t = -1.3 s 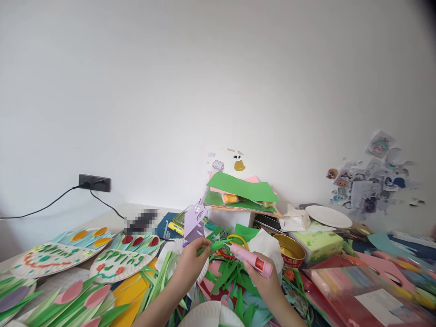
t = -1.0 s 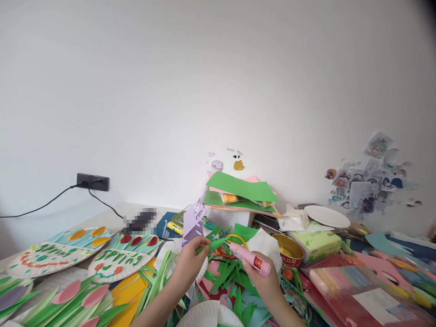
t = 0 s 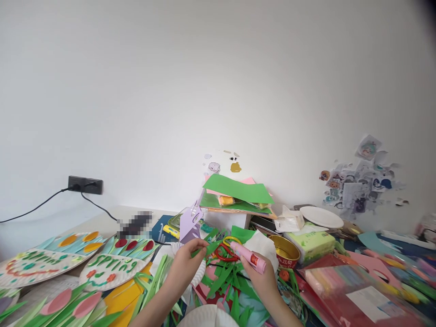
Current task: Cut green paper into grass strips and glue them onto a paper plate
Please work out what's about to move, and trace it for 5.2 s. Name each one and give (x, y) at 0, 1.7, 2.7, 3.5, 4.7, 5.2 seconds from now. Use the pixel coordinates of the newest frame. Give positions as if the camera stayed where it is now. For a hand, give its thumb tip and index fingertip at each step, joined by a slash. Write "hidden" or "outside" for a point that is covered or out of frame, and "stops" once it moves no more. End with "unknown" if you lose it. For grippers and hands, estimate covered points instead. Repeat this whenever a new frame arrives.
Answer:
pink hot glue gun: (248, 257) (229, 279) (229, 279) (229, 276) (249, 266) (250, 265)
green paper grass strip: (212, 248) outside hidden hidden hidden hidden
white paper plate with pocket: (208, 318) outside outside (210, 321) stops
left hand: (207, 247)/(209, 249) outside outside (214, 286)/(209, 306) (220, 253)/(220, 271) (221, 253)/(220, 261)
right hand: (242, 256)/(243, 266) outside outside (241, 284)/(230, 272) (245, 265)/(247, 274) (245, 265)/(248, 273)

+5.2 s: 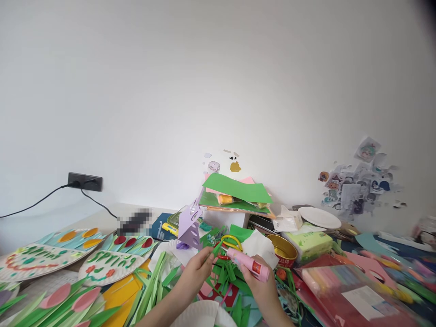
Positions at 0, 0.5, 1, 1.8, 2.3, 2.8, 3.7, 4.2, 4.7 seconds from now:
pink hot glue gun: (248, 263) (249, 263) (250, 261) (227, 274) (227, 274) (227, 274) (227, 274) (227, 274) (227, 260)
green paper grass strip: (217, 249) (218, 250) (218, 252) (226, 261) outside outside outside outside hidden
white paper plate with pocket: (206, 316) (206, 316) (206, 316) (206, 316) outside outside outside outside (211, 313)
left hand: (219, 251)/(218, 259) (219, 254)/(219, 247) (219, 256)/(221, 249) (225, 259)/(223, 271) outside outside outside outside (207, 277)/(211, 280)
right hand: (243, 263)/(246, 271) (244, 262)/(247, 272) (245, 260)/(249, 270) (234, 267)/(227, 254) (252, 320)/(242, 315) outside outside outside (235, 272)/(229, 261)

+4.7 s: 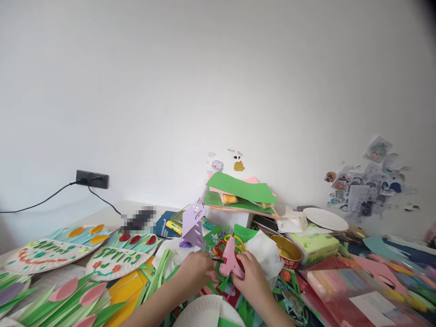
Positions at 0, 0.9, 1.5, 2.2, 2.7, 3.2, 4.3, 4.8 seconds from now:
pink hot glue gun: (231, 260) (258, 247) (250, 253) (247, 253) (251, 259) (249, 262) (249, 260) (234, 258)
green paper grass strip: hidden hidden (220, 253) (232, 278) (218, 242) (220, 239) (222, 244) (226, 246)
left hand: (211, 276)/(214, 279) (246, 309)/(243, 313) (231, 251)/(228, 262) (241, 267)/(229, 276) (220, 240)/(216, 253) (220, 240)/(217, 252) (226, 245)/(225, 243) (230, 246)/(225, 255)
right hand: (238, 272)/(232, 260) (251, 253)/(249, 251) (241, 256)/(241, 252) (237, 261)/(240, 258) (243, 259)/(244, 264) (241, 260)/(246, 270) (242, 257)/(249, 271) (244, 270)/(238, 257)

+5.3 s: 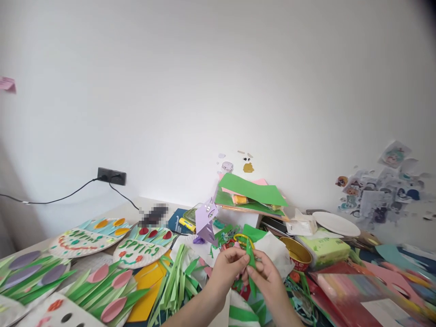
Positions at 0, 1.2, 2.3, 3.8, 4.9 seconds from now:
green paper grass strip: (251, 263) outside outside hidden hidden
white paper plate with pocket: (232, 312) outside outside (233, 302) hidden
left hand: (252, 252)/(250, 262) outside outside (226, 271)/(230, 281) (246, 207)/(250, 205)
right hand: (249, 266)/(246, 252) outside unknown

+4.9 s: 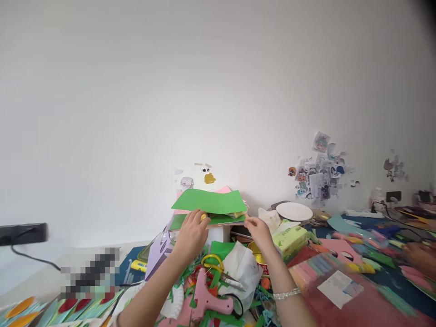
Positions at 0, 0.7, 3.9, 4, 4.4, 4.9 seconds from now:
clear plastic bag of craft supplies: (235, 214) (236, 208) (242, 208) stops
left hand: (203, 229)/(209, 224) (213, 210)/(226, 199) (243, 212)/(239, 207) (244, 213)/(239, 207) (246, 218)/(239, 208) (244, 215)/(239, 207)
right hand: (247, 223)/(243, 222) (245, 209)/(243, 204) unknown

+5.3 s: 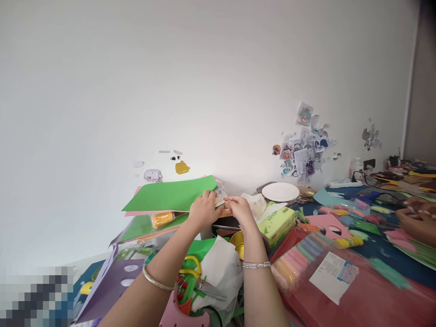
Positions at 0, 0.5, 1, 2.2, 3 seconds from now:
left hand: (223, 204)/(217, 198) (225, 203)/(218, 186) unknown
right hand: (230, 203)/(221, 199) (230, 203)/(221, 198) (231, 204)/(221, 202) (230, 203)/(220, 199) (221, 211)/(219, 204)

